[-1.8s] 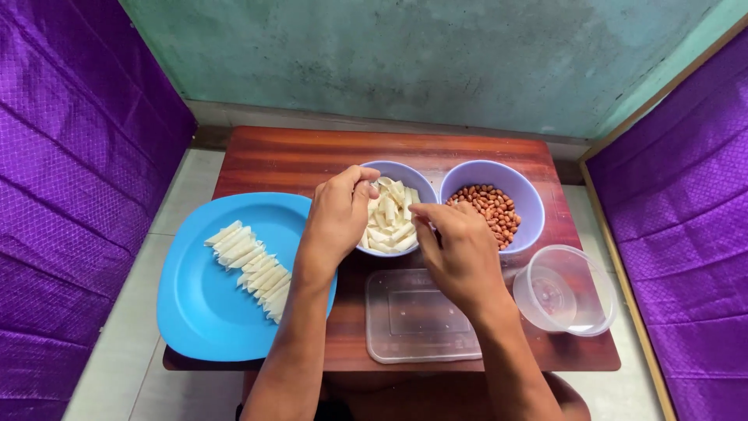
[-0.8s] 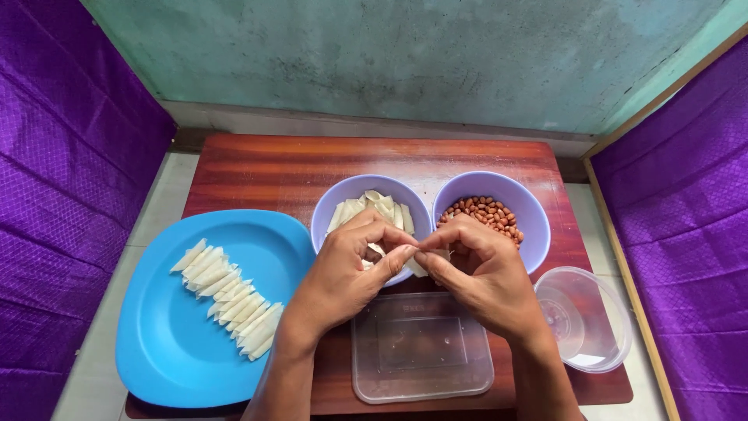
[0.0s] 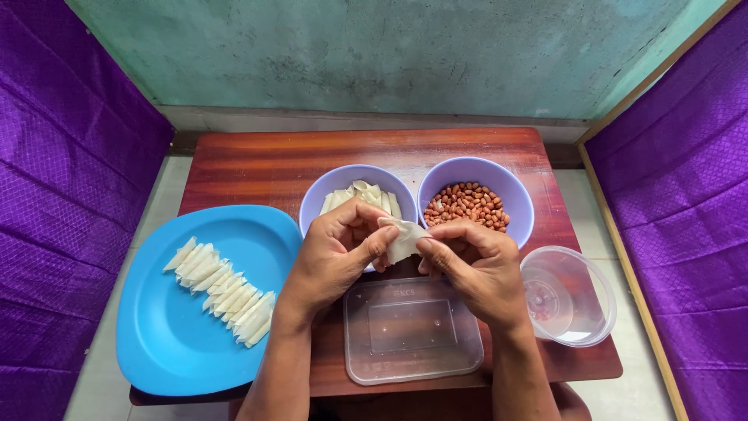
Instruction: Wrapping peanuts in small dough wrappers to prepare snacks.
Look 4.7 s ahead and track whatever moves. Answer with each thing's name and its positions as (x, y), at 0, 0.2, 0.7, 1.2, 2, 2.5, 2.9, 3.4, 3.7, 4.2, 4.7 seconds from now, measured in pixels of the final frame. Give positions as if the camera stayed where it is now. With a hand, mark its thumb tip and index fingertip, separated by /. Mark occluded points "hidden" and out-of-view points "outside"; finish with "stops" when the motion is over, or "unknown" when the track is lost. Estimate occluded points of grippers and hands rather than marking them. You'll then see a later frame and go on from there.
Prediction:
small white dough wrapper: (403, 240) (404, 240) (403, 265) (421, 299) (416, 294) (414, 303) (416, 299) (415, 305) (433, 294) (442, 306) (430, 306)
left hand: (397, 233)/(394, 226) (407, 246)/(400, 243) (408, 253)/(411, 248) (417, 306)/(424, 283) (421, 315)/(423, 275) (409, 296)/(414, 295) (413, 302)/(413, 281) (412, 298)/(417, 297) (418, 309)/(415, 271) (421, 311)/(425, 309) (418, 308)/(422, 298)
right hand: (425, 246)/(423, 237) (426, 241)/(422, 233) (420, 260)/(413, 251) (439, 304)/(433, 288) (439, 311)/(438, 300) (436, 307)/(430, 293) (442, 300)/(435, 301) (437, 301)/(427, 304) (446, 296)/(440, 293) (429, 308)/(425, 295) (430, 304)/(427, 286)

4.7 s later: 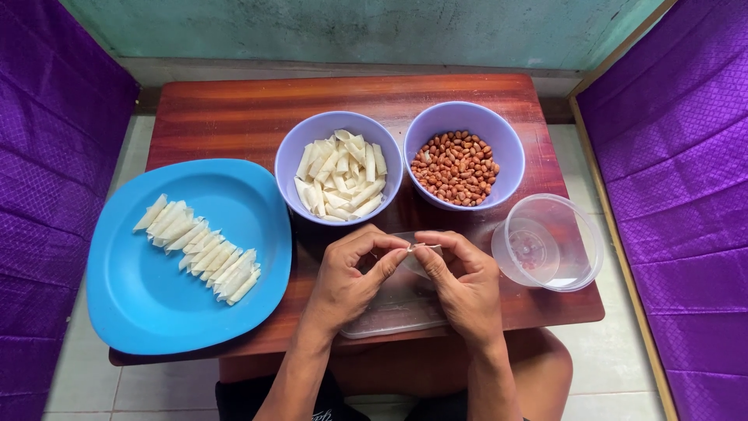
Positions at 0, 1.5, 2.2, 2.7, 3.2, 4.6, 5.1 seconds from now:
small white dough wrapper: (418, 257) (409, 267) (403, 272) (402, 270) (400, 275) (424, 259) (421, 257)
left hand: (406, 258)/(409, 249) (404, 258)/(407, 251) (402, 256)/(410, 248) (404, 250)/(411, 243) (406, 251)/(410, 244) (412, 259)/(413, 264) (400, 253)/(404, 245)
right hand: (418, 256)/(415, 239) (418, 260)/(414, 239) (418, 259)/(414, 247) (421, 254)/(411, 245) (407, 263)/(411, 241) (434, 244)/(430, 241) (422, 251)/(425, 236)

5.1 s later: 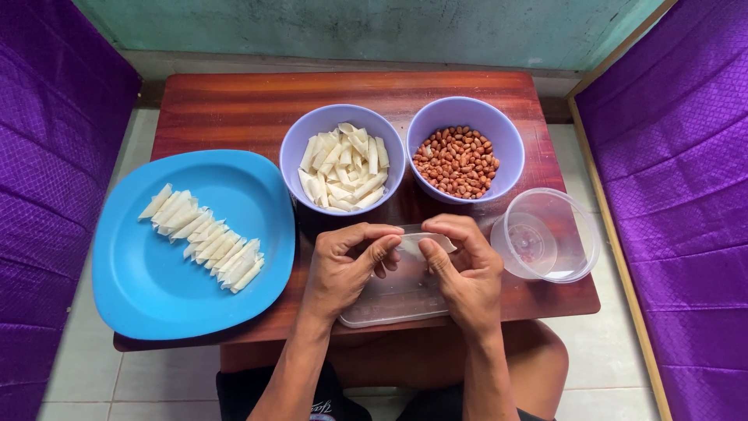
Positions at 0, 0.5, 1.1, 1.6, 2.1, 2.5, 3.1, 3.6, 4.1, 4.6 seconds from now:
small white dough wrapper: (421, 244) (420, 243) (420, 245) (421, 243) (405, 259) (408, 265) (400, 269) (398, 265) (404, 261) (404, 261)
left hand: (400, 240)/(404, 233) (401, 245)/(403, 238) (407, 252)/(407, 241) (406, 250)/(409, 237) (413, 278)/(413, 238) (412, 261)/(410, 236) (391, 272)/(393, 256) (367, 230)/(359, 217) (420, 138)/(421, 132) (422, 151)/(425, 147)
right hand: (422, 239)/(425, 224) (421, 254)/(437, 211) (429, 252)/(439, 241) (428, 250)/(440, 231) (423, 258)/(427, 252) (424, 278)/(430, 264) (418, 274)/(420, 265) (418, 263)/(417, 254) (486, 163)/(473, 159) (447, 153)/(446, 153)

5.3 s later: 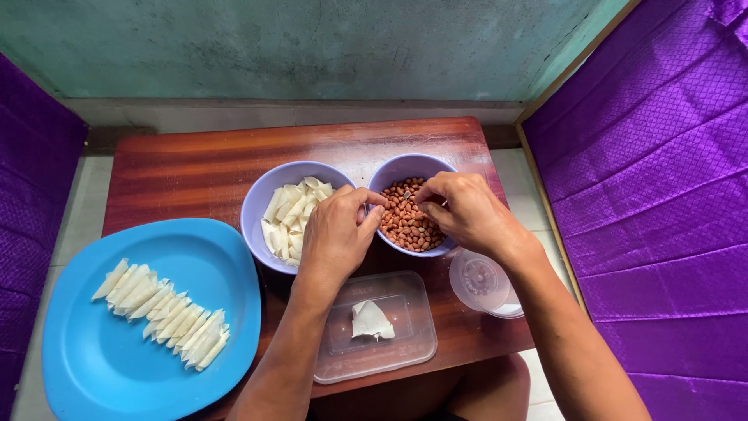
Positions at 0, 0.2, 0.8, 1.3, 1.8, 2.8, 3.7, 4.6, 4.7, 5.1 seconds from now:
small white dough wrapper: (372, 320) (372, 320) (373, 317) (368, 311) (367, 312) (363, 310) (360, 307) stops
left hand: (379, 213)/(384, 207) (379, 215)/(382, 209) (366, 345)/(370, 334) (362, 338)/(365, 337) (363, 340)/(363, 334) (361, 335)/(359, 335) (357, 335)/(359, 329) (356, 330)/(357, 329) (353, 327)/(357, 328) (352, 326)/(353, 324)
right hand: (427, 209)/(422, 206) (423, 213)/(417, 212) (395, 332)/(387, 334) (377, 338)/(371, 334) (375, 335)/(368, 335) (368, 334)/(360, 334) (370, 328)/(356, 328) (364, 325)/(362, 324) (366, 325)/(361, 323) (362, 325)/(352, 324)

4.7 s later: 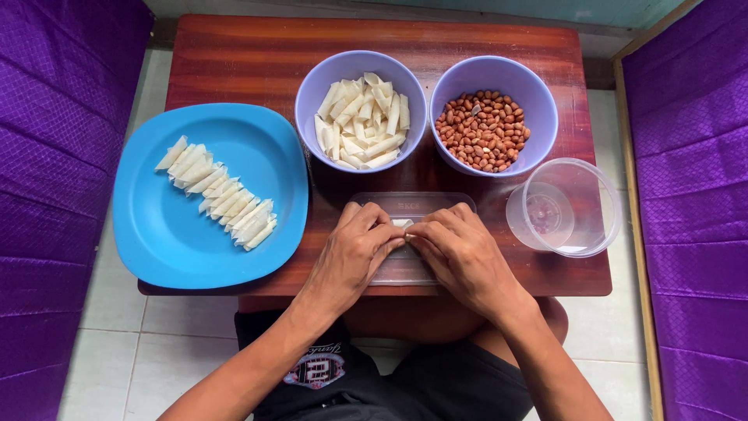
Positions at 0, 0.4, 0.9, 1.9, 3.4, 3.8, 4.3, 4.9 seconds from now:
small white dough wrapper: (402, 225) (403, 222) (402, 225) (399, 225) (399, 223) (416, 230) stops
left hand: (403, 237)/(405, 239) (401, 236)/(402, 234) (402, 235)/(401, 237) (403, 237)/(398, 238) (401, 232)/(395, 225) (424, 243)/(417, 234) (419, 250)/(420, 241) (425, 249)/(420, 244)
right hand: (416, 236)/(411, 233) (412, 235)/(403, 232) (411, 241)/(409, 235) (411, 237)/(417, 236) (407, 227)/(412, 229) (422, 239)/(417, 242) (427, 251)/(414, 246) (428, 255)/(424, 233)

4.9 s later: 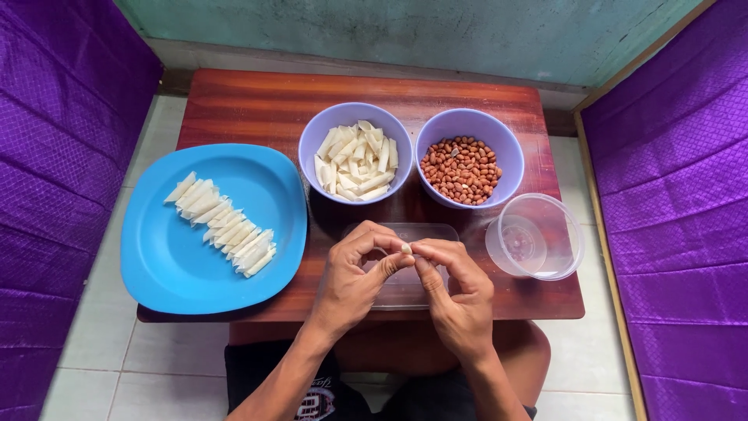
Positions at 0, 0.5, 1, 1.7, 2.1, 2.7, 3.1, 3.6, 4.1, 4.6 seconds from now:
small white dough wrapper: (406, 249) (400, 261) (410, 257) (406, 251) (407, 261) (420, 252) (422, 254) (263, 263) hidden hidden
left hand: (413, 261)/(409, 257) (410, 273)/(396, 256) (406, 265)/(418, 256) (411, 261)/(402, 262) (408, 269)/(414, 262) (422, 272)/(422, 268) (405, 264)/(404, 261) (256, 271)/(258, 267) (68, 215)/(81, 209) (136, 228)/(143, 219)
right hand: (416, 267)/(411, 248) (413, 275)/(395, 262) (421, 263)/(424, 243) (413, 271)/(404, 256) (411, 275)/(405, 271) (425, 263)/(417, 256) (432, 259)/(421, 250) (283, 272)/(278, 267) (154, 196)/(150, 196) (197, 221)/(204, 224)

